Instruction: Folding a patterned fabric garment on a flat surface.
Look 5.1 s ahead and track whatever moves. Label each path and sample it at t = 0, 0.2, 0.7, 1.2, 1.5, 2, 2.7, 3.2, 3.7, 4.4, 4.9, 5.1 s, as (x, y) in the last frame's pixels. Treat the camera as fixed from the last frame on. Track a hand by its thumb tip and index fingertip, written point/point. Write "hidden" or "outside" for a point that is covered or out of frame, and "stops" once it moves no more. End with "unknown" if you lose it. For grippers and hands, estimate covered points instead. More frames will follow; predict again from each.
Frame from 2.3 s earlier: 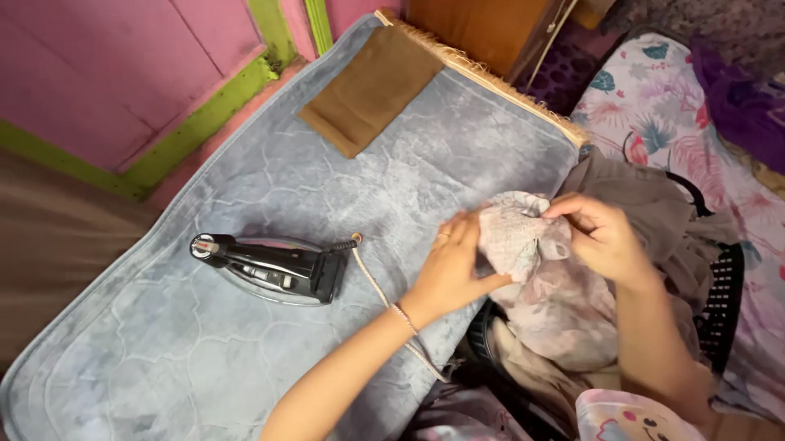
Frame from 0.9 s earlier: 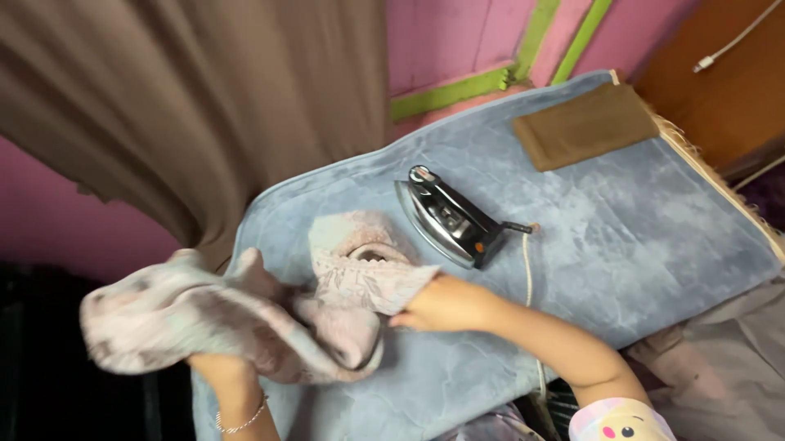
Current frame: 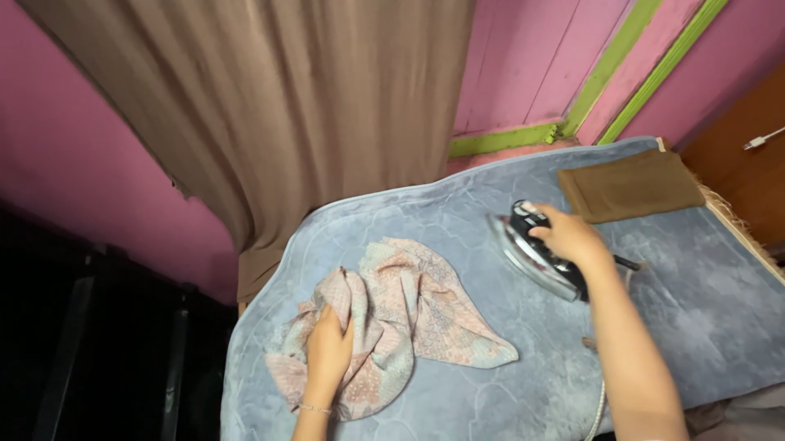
pink and grey patterned scarf: (383, 325) (387, 322) (387, 328) (372, 331) (377, 322) (412, 318) (382, 327) (379, 321) (445, 327) (449, 304) (451, 295) (455, 301)
black and chrome clothes iron: (543, 254) (564, 239) (548, 206) (546, 223) stops
left hand: (355, 316)/(344, 305) (362, 319)/(349, 309) (343, 320)/(334, 309) (282, 324)/(277, 313) (285, 325)/(287, 317) (443, 349)/(425, 290) (327, 290)/(323, 282) (426, 387)/(417, 315) (374, 409)/(361, 344) (335, 313)/(320, 295) (361, 350)/(357, 348) (330, 360)/(321, 349)
right hand: (532, 234)/(534, 208) (564, 217)/(579, 188) (556, 220)/(584, 206) (464, 282)/(474, 252) (496, 271)/(493, 259) (538, 298)/(529, 292) (479, 371)/(479, 319) (487, 298)/(478, 288) (600, 282)/(591, 263) (506, 259)/(502, 235) (480, 296)/(476, 284) (532, 262)/(530, 254)

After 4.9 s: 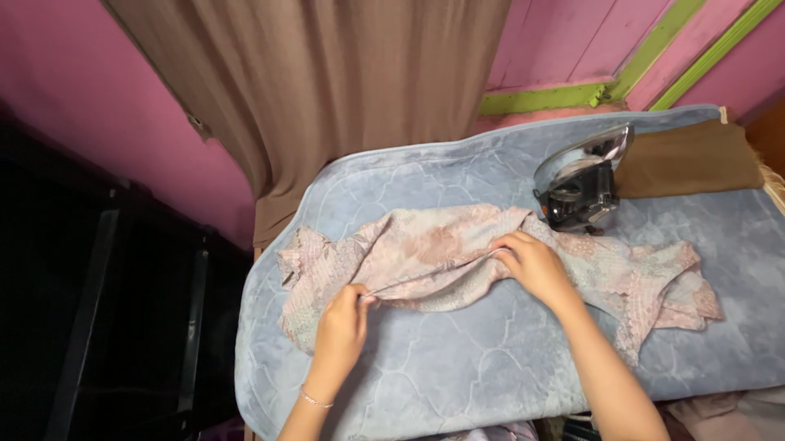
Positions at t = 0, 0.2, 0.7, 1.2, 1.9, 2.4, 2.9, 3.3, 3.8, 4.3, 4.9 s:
pink and grey patterned scarf: (466, 255) (470, 261) (468, 267) (482, 253) (470, 243) (475, 245) (464, 247) (471, 246) (463, 237) (473, 252) (480, 255)
left hand: (370, 299)/(366, 296) (338, 304)/(330, 292) (309, 233)/(294, 213) (331, 309)/(317, 297) (269, 263)/(283, 253) (292, 257)/(272, 238) (277, 263)/(237, 239) (298, 263)/(289, 248) (269, 270)/(265, 245) (342, 281)/(329, 258) (383, 302)/(380, 298)
right hand: (496, 259)/(494, 247) (558, 229)/(557, 220) (538, 200)/(535, 174) (497, 317)/(483, 297) (602, 229)/(598, 221) (582, 228)/(582, 220) (575, 226)/(578, 216) (560, 233)/(562, 222) (451, 282)/(447, 238) (542, 248)/(537, 242) (548, 283)/(552, 279)

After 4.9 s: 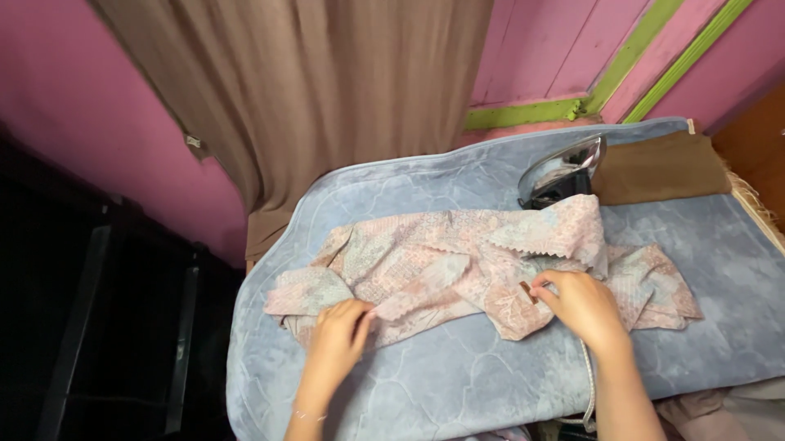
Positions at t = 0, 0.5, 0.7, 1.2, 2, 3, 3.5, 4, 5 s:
pink and grey patterned scarf: (466, 267) (462, 273) (459, 272) (461, 270) (453, 265) (465, 257) (459, 268) (452, 272) (448, 274)
left hand: (372, 317)/(369, 314) (333, 354)/(331, 347) (375, 343)/(364, 321) (368, 318)/(364, 316) (365, 316)/(364, 316) (271, 309)/(259, 297) (371, 318)/(347, 275) (359, 271)/(341, 240) (396, 290)/(387, 267)
right hand: (534, 292)/(537, 288) (549, 295)/(539, 287) (587, 250)/(587, 233) (535, 279)/(519, 281) (558, 245)/(555, 240) unknown

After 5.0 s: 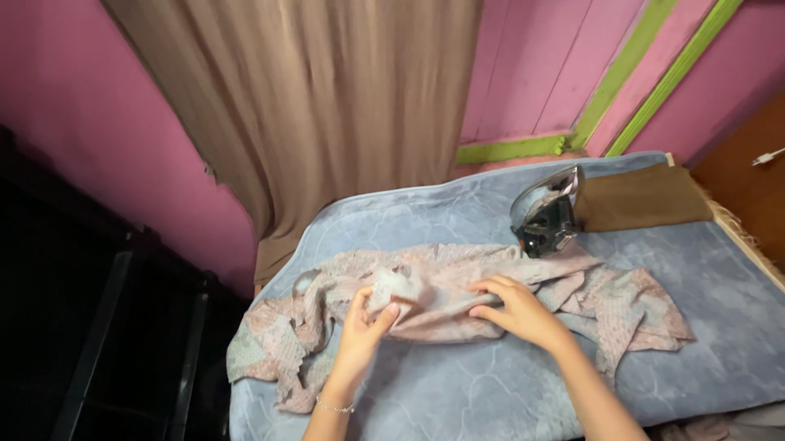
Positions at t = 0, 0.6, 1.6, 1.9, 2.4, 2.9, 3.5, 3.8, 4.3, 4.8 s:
pink and grey patterned scarf: (448, 296) (447, 294) (443, 297) (416, 300) (380, 327) (353, 329) (354, 327) (358, 317) (363, 317) (368, 318)
left hand: (397, 311)/(389, 289) (379, 336)/(380, 331) (312, 350)/(298, 330) (168, 367)/(172, 335) (156, 369)/(174, 339) (180, 367)/(189, 343) (234, 351)/(226, 330) (301, 357)/(300, 339) unknown
right hand: (473, 314)/(472, 289) (479, 312)/(476, 290) (477, 315)/(477, 293) (496, 312)/(502, 289) (505, 302)/(498, 286) (471, 303)/(466, 282) (548, 238)/(561, 230) (542, 229)/(559, 218) (418, 348)/(411, 311) (508, 260)/(513, 255)

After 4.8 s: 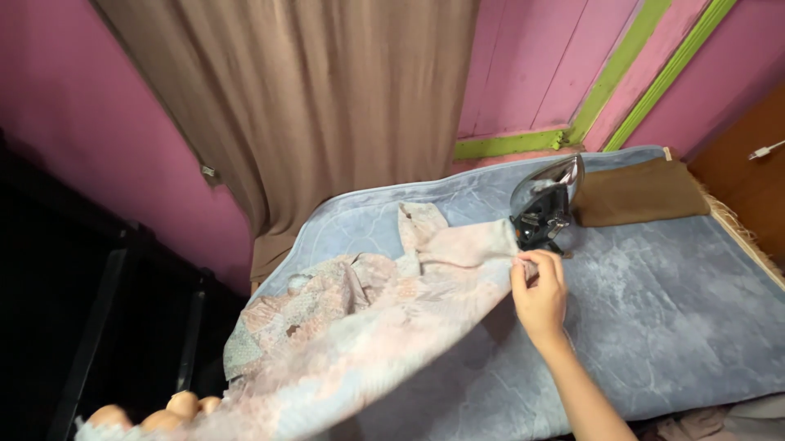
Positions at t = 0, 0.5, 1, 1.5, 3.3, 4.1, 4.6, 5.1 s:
pink and grey patterned scarf: (368, 325) (370, 318) (376, 312) (379, 339) (387, 346) (407, 362) (423, 289) (391, 294)
left hand: outside/(149, 435) (270, 393)/(268, 371) (269, 340)/(266, 326) (196, 376)/(199, 351) unknown
right hand: (510, 264)/(514, 258) (424, 356)/(409, 338) (503, 262)/(495, 258) (491, 414)/(472, 381) (564, 305)/(567, 288) (623, 316)/(631, 311) outside/(776, 241) (624, 336)/(625, 320)

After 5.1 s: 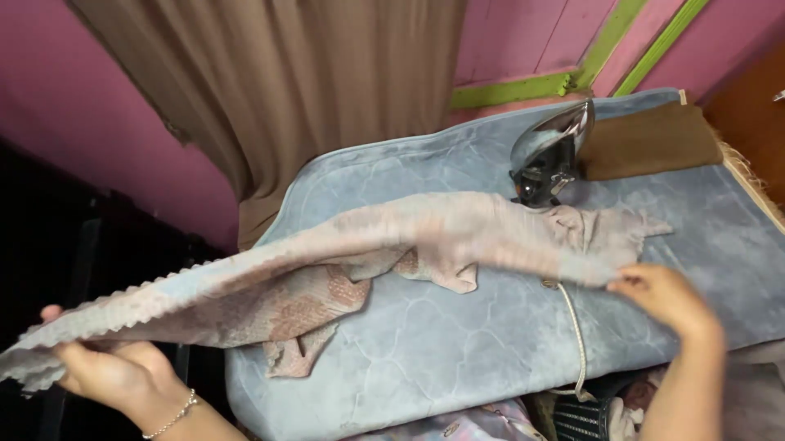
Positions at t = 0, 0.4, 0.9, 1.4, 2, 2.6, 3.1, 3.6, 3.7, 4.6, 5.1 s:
pink and grey patterned scarf: (380, 251) (434, 269) (433, 260) (436, 266) (443, 258) (437, 249) (413, 259) (385, 245) (411, 242) (414, 251) (451, 260)
left hand: (53, 329)/(54, 312) (324, 287)/(317, 274) (369, 287)/(371, 267) (365, 329)/(358, 328) (367, 285)/(373, 288) (346, 268)/(363, 267) (178, 259)/(199, 231) (89, 286)/(103, 247) (88, 292)/(101, 253) (65, 313)/(74, 269) (330, 263)/(342, 257)
right hand: (617, 283)/(618, 268) (468, 296)/(462, 277) (413, 293)/(413, 280) (424, 325)/(425, 316) (431, 303)/(431, 293) (436, 297)/(434, 269) (603, 241)/(624, 236) (569, 238)/(575, 233) (640, 218)/(656, 213) (783, 267)/(780, 259) (539, 218)/(531, 217)

